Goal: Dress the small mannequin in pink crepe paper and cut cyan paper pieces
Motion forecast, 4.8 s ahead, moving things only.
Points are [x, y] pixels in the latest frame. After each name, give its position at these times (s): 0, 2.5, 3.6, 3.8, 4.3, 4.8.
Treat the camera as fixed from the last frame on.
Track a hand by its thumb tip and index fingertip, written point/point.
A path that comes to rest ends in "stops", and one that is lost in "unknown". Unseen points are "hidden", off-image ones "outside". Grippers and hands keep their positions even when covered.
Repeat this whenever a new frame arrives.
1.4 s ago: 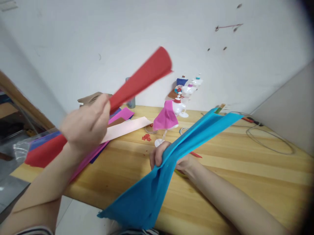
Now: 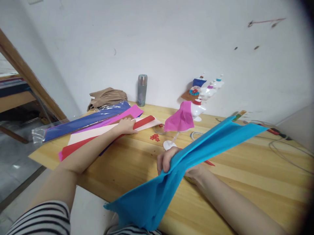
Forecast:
red folded crepe paper: [110, 134] [106, 125] stops
cyan crepe paper sheet: [181, 164] [211, 157] [156, 174] stops
small mannequin in pink paper: [182, 120] [182, 120] [181, 119] [180, 117] [185, 110] [184, 111]
left hand: [137, 132]/[135, 123] [150, 156]/[143, 153] [147, 169]/[145, 165] stops
right hand: [190, 176]/[165, 173] [298, 120]/[249, 124] [170, 142]/[172, 142] [170, 136]/[172, 141] [175, 129]/[176, 134] [189, 159]/[194, 162]

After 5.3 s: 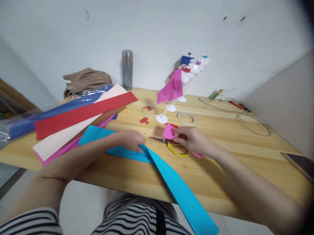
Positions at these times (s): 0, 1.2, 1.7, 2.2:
cyan crepe paper sheet: [147, 151] [142, 143] [147, 146] [140, 138]
small pink paper scrap: [177, 136] [128, 109] stops
left hand: [139, 152]/[138, 149] [131, 138]/[125, 138] [141, 137]/[134, 136] [139, 126]/[129, 123]
right hand: [172, 139]/[180, 142] [175, 145]/[170, 146] [172, 147]/[167, 141] [172, 144]/[166, 136]

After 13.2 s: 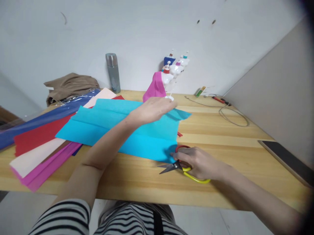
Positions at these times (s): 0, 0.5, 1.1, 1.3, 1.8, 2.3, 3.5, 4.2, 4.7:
scissors with yellow and red handles: [180, 166] [210, 140] [196, 133] [194, 133] [194, 132] [196, 133] [192, 132] [183, 129] [182, 129]
left hand: [163, 108]/[168, 112] [164, 107]/[161, 107] [167, 108]/[162, 106] stops
right hand: [179, 165]/[177, 166] [207, 148]/[203, 138] [194, 139]/[191, 131] [191, 139]/[187, 131] [191, 138]/[189, 132] [194, 138]/[190, 134] [193, 134]/[188, 135] [181, 134]/[180, 133] [182, 131]/[181, 133]

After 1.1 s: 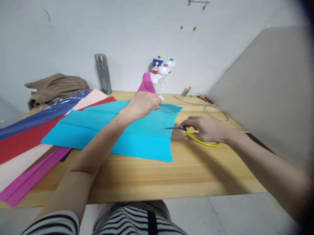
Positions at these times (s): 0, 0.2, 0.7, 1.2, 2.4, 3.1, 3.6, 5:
scissors with yellow and red handles: [185, 130] [183, 129] [183, 129] [185, 130] [182, 129] [173, 127] [173, 127] [177, 127]
right hand: [184, 135]/[181, 128] [181, 136]/[177, 129] [181, 134]/[179, 129] [183, 134]/[180, 131] [183, 130]/[178, 132] [172, 132]/[171, 130] [173, 129]/[172, 131] [173, 132]/[168, 129]

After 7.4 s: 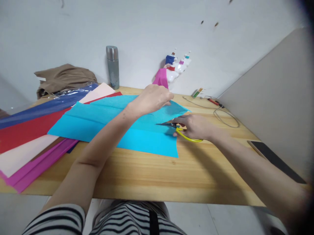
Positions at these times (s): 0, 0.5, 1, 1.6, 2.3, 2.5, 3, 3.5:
cyan crepe paper sheet: [130, 129] [130, 129] [130, 129] [124, 127] stops
scissors with yellow and red handles: [176, 126] [169, 126] [170, 126] [170, 126] [168, 127] stops
left hand: [167, 102]/[163, 102] [167, 100]/[163, 102] [167, 101]/[163, 103] [140, 110]/[139, 107] [139, 105]/[139, 106] stops
right hand: [172, 132]/[167, 123] [167, 132]/[162, 124] [168, 129]/[159, 122] [168, 130]/[164, 126] [164, 134]/[156, 123] [163, 134]/[161, 127] [160, 133]/[161, 128] [161, 132]/[164, 130]

